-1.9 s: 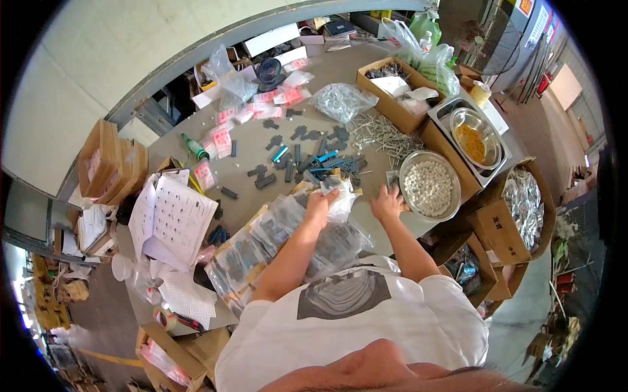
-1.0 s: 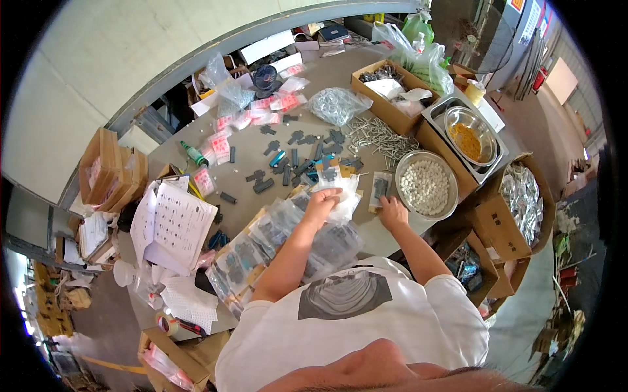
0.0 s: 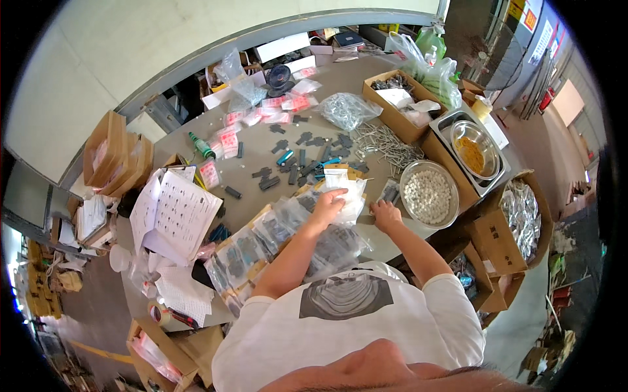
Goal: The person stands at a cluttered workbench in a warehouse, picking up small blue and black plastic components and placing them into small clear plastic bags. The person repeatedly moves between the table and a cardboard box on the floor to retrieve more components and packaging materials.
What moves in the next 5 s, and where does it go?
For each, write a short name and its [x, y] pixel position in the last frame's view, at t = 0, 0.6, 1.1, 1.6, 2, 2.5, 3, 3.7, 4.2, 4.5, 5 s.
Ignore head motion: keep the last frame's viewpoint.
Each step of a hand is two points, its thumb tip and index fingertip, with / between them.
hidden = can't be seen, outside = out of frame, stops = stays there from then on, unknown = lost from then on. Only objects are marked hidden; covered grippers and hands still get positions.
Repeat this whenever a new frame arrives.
bunch of empty white and gold wrappers: [345, 193] [348, 178] [351, 183] [338, 199] [346, 207] [328, 179] [231, 315] outside outside outside outside
small gold-topped packet of parts: [389, 195] [368, 195] [356, 212] [345, 196] [350, 193] hidden hidden hidden hidden hidden hidden
left hand: [344, 202]/[348, 193] [356, 202]/[354, 192] [355, 206]/[352, 206] [344, 193]/[344, 203] [340, 191]/[346, 197] [333, 192]/[326, 187] [249, 312]/[238, 306] outside outside outside outside
right hand: [377, 214]/[376, 209] [375, 201]/[373, 201] [358, 198]/[360, 197] [370, 176]/[365, 176] [379, 173]/[371, 174] [370, 216]/[374, 215] [368, 205]/[369, 202] [338, 173]/[343, 170] outside outside outside

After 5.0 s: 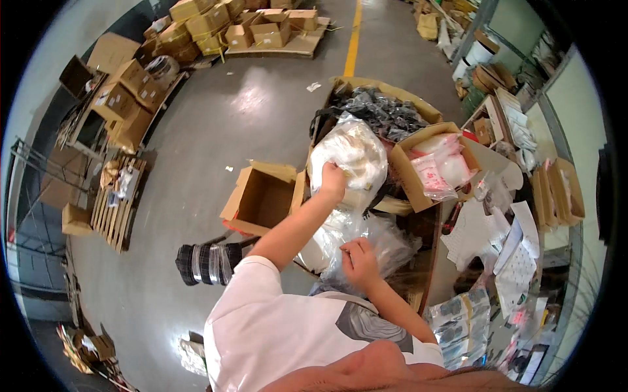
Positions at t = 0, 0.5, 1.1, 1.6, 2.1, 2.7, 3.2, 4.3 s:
large clear bag of part packets: [461, 328] [461, 328] [461, 328] [461, 328] [461, 328] [466, 360] stops
left hand: [345, 165]/[347, 160] [358, 166]/[358, 152] [348, 167]/[350, 152] [335, 161]/[344, 148] [293, 191]/[293, 183] [437, 353]/[451, 348] [443, 354]/[453, 347] [434, 388]/[441, 388]
right hand: [346, 253]/[345, 249] [340, 266]/[335, 259] [345, 270]/[346, 260] [374, 304]/[376, 295] [396, 331]/[399, 324] [437, 387]/[441, 386] [444, 367]/[450, 363] outside

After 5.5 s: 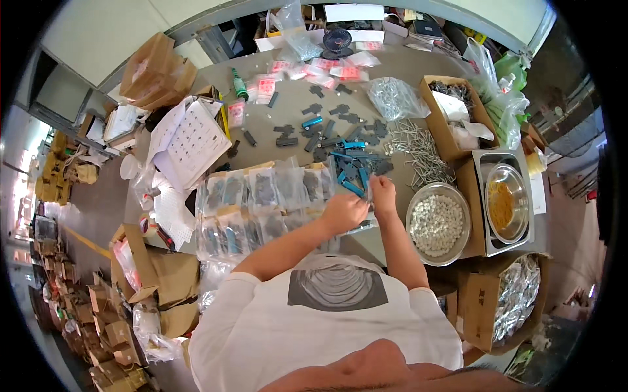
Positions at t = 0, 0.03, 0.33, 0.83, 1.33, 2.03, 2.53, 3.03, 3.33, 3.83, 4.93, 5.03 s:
small gold-topped packet of parts: [367, 199] [367, 198] [335, 181] [333, 176] hidden hidden hidden hidden hidden hidden hidden hidden
small gold-topped packet of parts: hidden hidden [357, 209] [356, 205] [346, 196] [336, 176] hidden hidden hidden hidden hidden hidden
small gold-topped packet of parts: [362, 225] [362, 225] [362, 225] [362, 225] [362, 225] [362, 225] [352, 222] [338, 211] [331, 191] [310, 183] hidden hidden
small bunch of empty white and gold wrappers: hidden hidden hidden hidden hidden [340, 198] [327, 172] [329, 171] [330, 170] [313, 190] [266, 181] [275, 184]
stack of gold-topped part packets: hidden hidden hidden hidden hidden hidden hidden hidden hidden hidden [315, 218] [350, 215]
left hand: [365, 206]/[358, 205] [363, 202]/[356, 202] [318, 170]/[325, 171] [328, 167]/[331, 165] [346, 190]/[341, 195] [337, 180]/[338, 173] [329, 185]/[330, 175] [351, 198]/[345, 198] [342, 187]/[335, 191] [314, 165]/[320, 170] [274, 184]/[276, 175] [282, 186]/[285, 179]
right hand: [372, 180]/[373, 188] [375, 175]/[373, 184] [372, 182]/[377, 185] [368, 193]/[370, 192] [355, 186]/[356, 184] [362, 160]/[354, 159] [369, 209]/[373, 207] [351, 183]/[355, 181] [349, 151]/[348, 157] [349, 152]/[344, 158] [319, 238]/[318, 203] [349, 236]/[350, 204]

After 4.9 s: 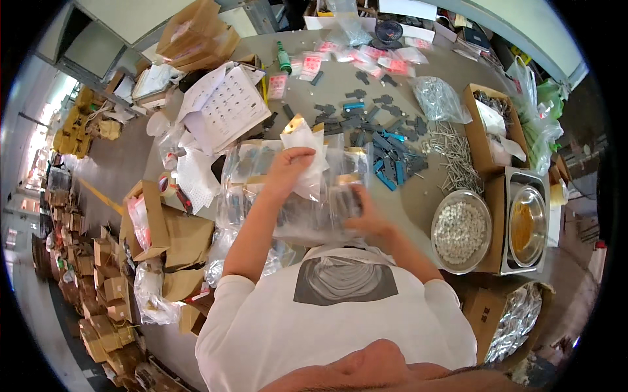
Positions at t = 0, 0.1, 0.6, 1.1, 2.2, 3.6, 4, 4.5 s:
small bunch of empty white and gold wrappers: [304, 157] [312, 161] [400, 195] [396, 188] [363, 183] [372, 154] [369, 145] [355, 145]
stack of gold-topped part packets: [344, 203] [379, 206] [391, 234] [393, 231] [388, 219] [403, 233] stops
small gold-topped packet of parts: hidden hidden hidden hidden [385, 205] [380, 172] [375, 177] [370, 172]
left hand: [312, 160]/[315, 153] [320, 164]/[323, 158] [398, 211]/[402, 192] [394, 207]/[397, 190] [365, 196]/[369, 191] [373, 171]/[369, 172] [377, 167]/[368, 174] [380, 170]/[367, 176]
right hand: [346, 224]/[350, 188] [376, 227]/[382, 194] [392, 235]/[394, 228] [391, 256]/[394, 252] [385, 204]/[397, 192] [386, 153]/[383, 152] [386, 148]/[384, 149] [381, 153]/[380, 153]

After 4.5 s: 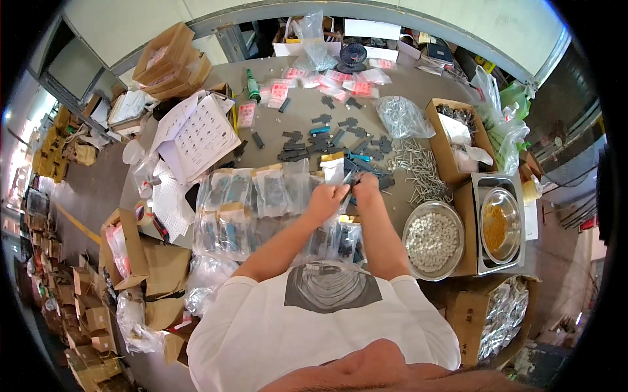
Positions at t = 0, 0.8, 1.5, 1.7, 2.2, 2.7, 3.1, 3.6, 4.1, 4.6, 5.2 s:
small bunch of empty white and gold wrappers: [333, 170] [343, 172] [352, 178] [347, 171] [346, 223] [344, 201] [342, 195] [351, 186] [362, 188] [338, 219] [342, 217]
small gold-topped packet of parts: hidden [354, 241] [340, 226] [355, 207] [354, 194] hidden hidden hidden hidden hidden hidden
small gold-topped packet of parts: hidden hidden hidden hidden hidden hidden [351, 246] [354, 247] [349, 231] [349, 206] [352, 204]
left hand: [356, 193]/[343, 199] [336, 197]/[339, 197] [354, 204]/[346, 204] [356, 204]/[351, 203] [354, 197]/[352, 210] [346, 193]/[341, 199] [338, 199]/[344, 197] [346, 210]/[346, 207] [360, 213]/[349, 216] [342, 192]/[343, 203] [354, 207]/[354, 202]
right hand: [359, 177]/[358, 177] [355, 222]/[355, 220] [355, 196]/[357, 197] [360, 185]/[362, 187] [385, 177]/[379, 176] [352, 235]/[353, 226] [350, 230]/[348, 227] [356, 238]/[358, 233] [360, 202]/[360, 201] [380, 175]/[373, 182] [375, 188]/[371, 191]

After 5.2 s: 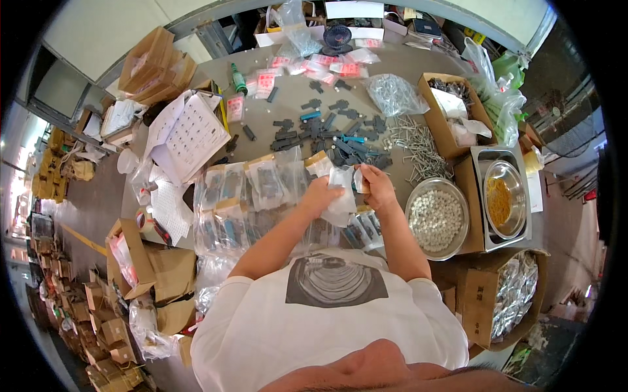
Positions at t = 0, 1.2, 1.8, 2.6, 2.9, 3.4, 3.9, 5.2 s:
small bunch of empty white and gold wrappers: [334, 201] [335, 172] [347, 162] [330, 209] [331, 189] [332, 163] [324, 162] [333, 214]
small gold-topped packet of parts: hidden [358, 206] [351, 197] [339, 194] hidden hidden hidden hidden
small gold-topped packet of parts: hidden hidden hidden [365, 224] [361, 228] [352, 231] [349, 221] [345, 189]
left hand: [343, 188]/[343, 184] [342, 196]/[333, 199] [349, 188]/[344, 190] [331, 180]/[335, 191] [329, 185]/[329, 185] [324, 188]/[335, 187] [326, 189]/[328, 188] [343, 191]/[343, 198]
right hand: [361, 166]/[357, 170] [362, 194]/[360, 181] [357, 165]/[356, 168] [363, 184]/[363, 183] [355, 212]/[354, 208] [351, 215]/[350, 209] [347, 207]/[347, 202] [374, 161]/[367, 162]

